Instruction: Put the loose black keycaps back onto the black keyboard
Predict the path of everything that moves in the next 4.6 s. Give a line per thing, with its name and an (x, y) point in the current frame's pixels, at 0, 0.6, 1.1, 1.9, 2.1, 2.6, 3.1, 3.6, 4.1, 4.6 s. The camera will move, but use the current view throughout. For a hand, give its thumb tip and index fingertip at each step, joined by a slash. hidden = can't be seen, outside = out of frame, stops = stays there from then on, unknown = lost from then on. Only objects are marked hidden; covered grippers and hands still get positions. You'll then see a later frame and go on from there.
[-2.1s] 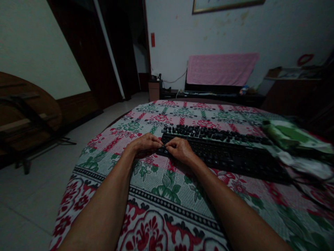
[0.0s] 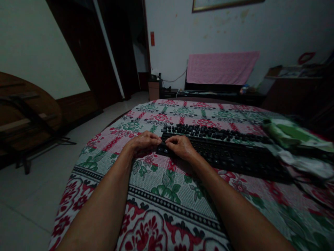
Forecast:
left hand: (160, 144)/(162, 145) (160, 145)/(162, 145) (161, 146)/(162, 145) (161, 146)/(162, 146) (161, 145)/(162, 144) (161, 144)/(161, 146) (161, 145)/(161, 145) (160, 132)/(160, 130) (162, 132)/(162, 129) (159, 130)/(160, 130)
right hand: (168, 144)/(166, 143) (168, 145)/(166, 145) (168, 146)/(165, 146) (168, 146)/(166, 146) (168, 146)/(165, 146) (167, 145)/(165, 146) (167, 146)/(165, 149) (179, 141)/(177, 141) (181, 142)/(178, 143) (181, 143)/(178, 144)

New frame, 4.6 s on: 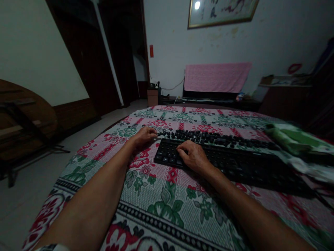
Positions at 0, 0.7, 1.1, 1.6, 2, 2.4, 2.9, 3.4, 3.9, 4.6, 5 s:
black keycap: (157, 135) (163, 147) (163, 147) (162, 148) (163, 148) (163, 148) (163, 148) (163, 148) hidden hidden hidden
left hand: (157, 136)/(158, 136) (158, 150)/(161, 150) (159, 149)/(161, 150) (158, 150)/(160, 149) (158, 150)/(160, 149) (159, 148)/(161, 149) (160, 149)/(161, 149) (159, 150)/(161, 149) (159, 151)/(162, 147) (161, 150)/(164, 143) (162, 146)/(163, 139)
right hand: (181, 150)/(178, 151) (168, 147)/(165, 148) (168, 147)/(165, 147) (168, 149)/(165, 149) (167, 149)/(164, 149) (167, 149)/(165, 149) (167, 149)/(165, 149) (167, 148)/(166, 152) (188, 157)/(186, 153) (196, 161)/(192, 159) (192, 167)/(193, 159)

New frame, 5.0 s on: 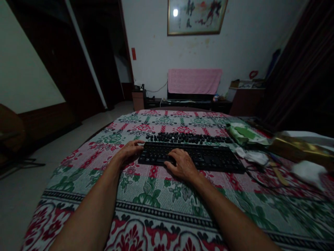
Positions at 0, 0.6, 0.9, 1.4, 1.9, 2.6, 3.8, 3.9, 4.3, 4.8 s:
black keycap: hidden hidden hidden hidden (151, 138) (150, 142) (154, 145) (153, 144) (149, 149) (150, 152)
left hand: (144, 148)/(145, 143) (147, 147)/(146, 142) (146, 145)/(145, 142) (150, 138)/(151, 135) (151, 140)/(151, 137) (150, 144)/(151, 142) (150, 147)/(154, 144) (148, 146)/(151, 143) (145, 150)/(149, 149) (147, 152)/(149, 152)
right hand: (168, 163)/(169, 157) (168, 165)/(169, 156) (168, 164)/(169, 156) (168, 164)/(169, 157) (168, 164)/(170, 157) (168, 156)/(166, 151) (155, 147)/(154, 144) (155, 147)/(155, 145) (152, 153)/(150, 151) (151, 153)/(152, 151)

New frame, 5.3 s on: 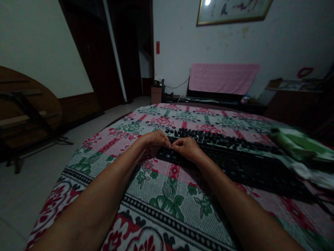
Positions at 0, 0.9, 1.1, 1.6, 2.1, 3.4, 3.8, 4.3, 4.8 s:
black keycap: hidden hidden hidden hidden (176, 133) (184, 136) (185, 135) (185, 135) (183, 139)
left hand: (168, 147)/(170, 148) (168, 148)/(170, 147) (170, 146)/(170, 147) (175, 133)/(176, 131) (176, 135)/(177, 133) (185, 136)/(181, 139) (186, 135)/(184, 135) (186, 137)/(182, 139) (182, 139)/(178, 142)
right hand: (174, 147)/(173, 148) (174, 147)/(173, 149) (183, 141)/(181, 141) (188, 143)/(187, 144) (189, 144)/(187, 144) (188, 141)/(184, 136) (186, 137)/(185, 133) (188, 137)/(184, 135) (185, 139)/(183, 138)

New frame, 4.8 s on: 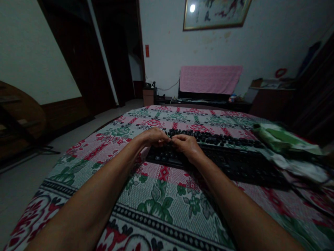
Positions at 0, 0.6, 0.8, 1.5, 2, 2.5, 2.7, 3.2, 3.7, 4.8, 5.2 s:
black keycap: (171, 139) (170, 142) (169, 143) (165, 149) (165, 150) (165, 149) (165, 149) (165, 150) (165, 151) hidden hidden
left hand: (170, 140)/(167, 143) (167, 146)/(171, 143) (166, 144)/(169, 142) (163, 147)/(164, 149) (163, 148)/(163, 150) (163, 148)/(164, 150) (164, 148)/(163, 150) (164, 149)/(164, 150) (163, 149)/(164, 151) (172, 135)/(169, 134) (173, 137)/(169, 135)
right hand: (173, 140)/(172, 139) (172, 142)/(171, 143) (169, 145)/(169, 141) (167, 151)/(165, 149) (168, 151)/(165, 149) (167, 150)/(165, 149) (168, 150)/(165, 149) (168, 151)/(166, 149) (169, 150)/(166, 151) (186, 142)/(185, 144) (186, 141)/(185, 144)

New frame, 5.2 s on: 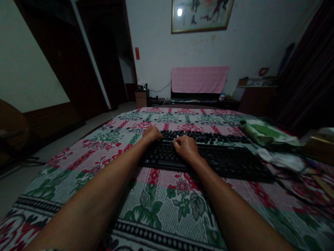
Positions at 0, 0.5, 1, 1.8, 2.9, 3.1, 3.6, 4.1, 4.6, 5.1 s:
black keycap: (161, 137) (161, 137) (162, 141) (159, 150) (160, 152) (160, 152) (160, 153) hidden hidden hidden
left hand: (163, 139)/(160, 137) (162, 137)/(157, 140) (161, 140)/(156, 144) (157, 150)/(157, 151) stops
right hand: (176, 142)/(175, 144) (170, 142)/(169, 138) (163, 143)/(162, 140) (162, 153)/(161, 152) (161, 152)/(161, 153) (161, 152)/(161, 153) (162, 153)/(162, 153) (183, 151)/(178, 148) (197, 160)/(191, 156) (196, 161)/(191, 157)

